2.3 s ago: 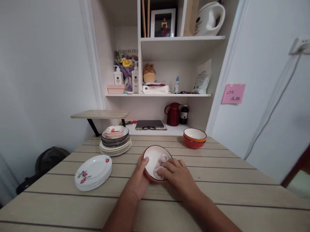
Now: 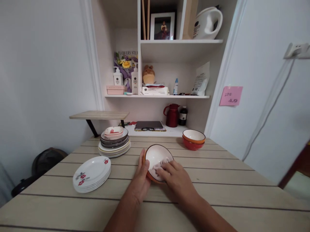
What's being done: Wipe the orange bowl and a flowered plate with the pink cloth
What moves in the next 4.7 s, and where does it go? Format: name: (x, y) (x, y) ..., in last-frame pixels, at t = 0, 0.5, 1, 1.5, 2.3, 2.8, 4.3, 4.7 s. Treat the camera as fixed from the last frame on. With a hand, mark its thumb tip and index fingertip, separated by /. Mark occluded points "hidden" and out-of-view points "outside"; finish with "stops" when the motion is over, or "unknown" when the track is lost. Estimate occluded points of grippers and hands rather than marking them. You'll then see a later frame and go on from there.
left hand: (147, 159)/(145, 149) (157, 165)/(147, 149) (151, 165)/(150, 150) (154, 163)/(147, 149) (152, 162)/(152, 150) (168, 178)/(152, 152) (158, 165)/(147, 151) (155, 162)/(149, 148)

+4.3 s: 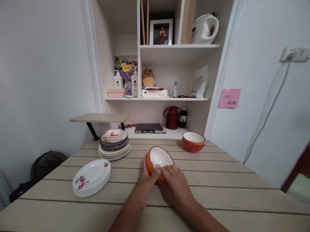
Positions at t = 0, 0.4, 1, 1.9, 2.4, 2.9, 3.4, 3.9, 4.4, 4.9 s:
pink cloth: (159, 168) (157, 169) (163, 170) (156, 173) (158, 169) (154, 167) (154, 169) (156, 174) (155, 169) (158, 169)
left hand: (158, 168)/(147, 154) (155, 165)/(149, 151) (154, 168)/(154, 155) (148, 161)/(153, 153) (138, 163)/(150, 150) (153, 165)/(151, 154) (145, 162)/(152, 153) (154, 167)/(154, 153) (145, 160)/(158, 157) (158, 167)/(157, 156)
right hand: (162, 179)/(156, 170) (164, 175)/(155, 172) (159, 184)/(156, 173) (165, 175)/(159, 175) (166, 181)/(156, 174) (164, 176)/(155, 174) (161, 177)/(156, 175) (158, 180)/(157, 180) (163, 177)/(160, 178) (155, 181)/(157, 180)

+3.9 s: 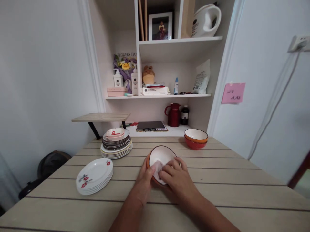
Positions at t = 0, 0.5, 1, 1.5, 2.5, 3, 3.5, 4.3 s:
left hand: (156, 164)/(155, 151) (146, 158)/(160, 154) (160, 164)/(159, 154) (151, 159)/(159, 155) (156, 165)/(154, 150) (156, 166)/(158, 153) (156, 167)/(156, 153) (160, 168)/(153, 151)
right hand: (160, 177)/(159, 178) (165, 174)/(162, 176) (157, 179)/(159, 178) (170, 172)/(165, 174) (170, 169)/(166, 172) (171, 170)/(162, 160) (165, 175)/(161, 176) (164, 176)/(156, 168)

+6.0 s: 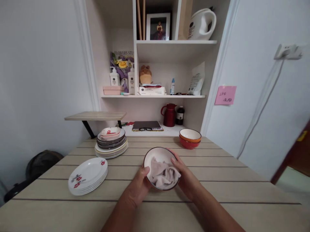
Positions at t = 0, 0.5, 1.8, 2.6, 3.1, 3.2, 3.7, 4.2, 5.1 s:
orange bowl with white interior: (161, 168) (163, 170) (162, 164) (162, 164) (165, 167) (166, 166) (174, 158) (173, 160) (162, 169)
pink cloth: (163, 174) (164, 174) (169, 178) (162, 176) (161, 174) (162, 178) (149, 176) (140, 157) (145, 160)
left hand: (150, 167)/(159, 160) (153, 166)/(153, 154) (161, 183)/(174, 171) (156, 176)/(166, 173) (163, 185)/(165, 184) (162, 184)/(165, 184) (137, 159)/(135, 159) (143, 158)/(143, 156) (153, 167)/(149, 164)
right hand: (169, 159)/(164, 152) (166, 161)/(159, 164) (171, 156)/(167, 151) (170, 162)/(165, 151) (172, 157)/(167, 151) (172, 156)/(167, 151) (182, 152)/(180, 151) (179, 154)/(178, 151) (170, 163)/(167, 151)

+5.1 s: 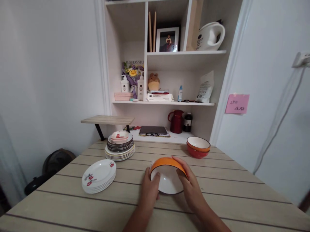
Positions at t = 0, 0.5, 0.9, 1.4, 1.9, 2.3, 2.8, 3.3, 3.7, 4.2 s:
orange bowl with white interior: (168, 175) (164, 170) (169, 173) (171, 171) (168, 171) (170, 172) (166, 169) (172, 173) (172, 171) (165, 170)
pink cloth: (152, 165) (149, 162) (159, 164) (155, 164) (152, 165) (155, 165) (155, 166) (156, 167) (154, 171) (149, 163)
left hand: (160, 172)/(156, 169) (154, 175)/(152, 166) (154, 180)/(159, 167) (163, 177)/(159, 171) (152, 179)/(152, 168) (160, 176)/(159, 172) (151, 175)/(155, 172) (157, 181)/(158, 173) (163, 177)/(161, 174) (150, 176)/(151, 170)
right hand: (177, 170)/(174, 157) (171, 171)/(172, 158) (180, 180)/(172, 163) (180, 171)/(177, 162) (179, 174)/(177, 161) (181, 169)/(178, 164) (171, 169)/(172, 166) (184, 172)/(182, 170) (177, 165)/(176, 167) (172, 170)/(173, 165)

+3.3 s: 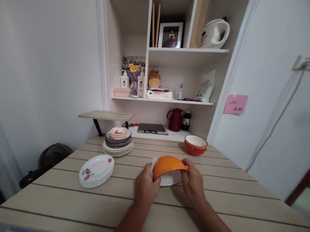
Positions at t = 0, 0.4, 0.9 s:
orange bowl with white interior: (170, 170) (169, 168) (162, 167)
pink cloth: (154, 164) (152, 168) (148, 159)
left hand: (155, 177)/(155, 169) (161, 174)/(159, 170) (148, 172)/(148, 167)
right hand: (181, 169)/(180, 167) (175, 162)/(174, 164) (170, 167)/(171, 162)

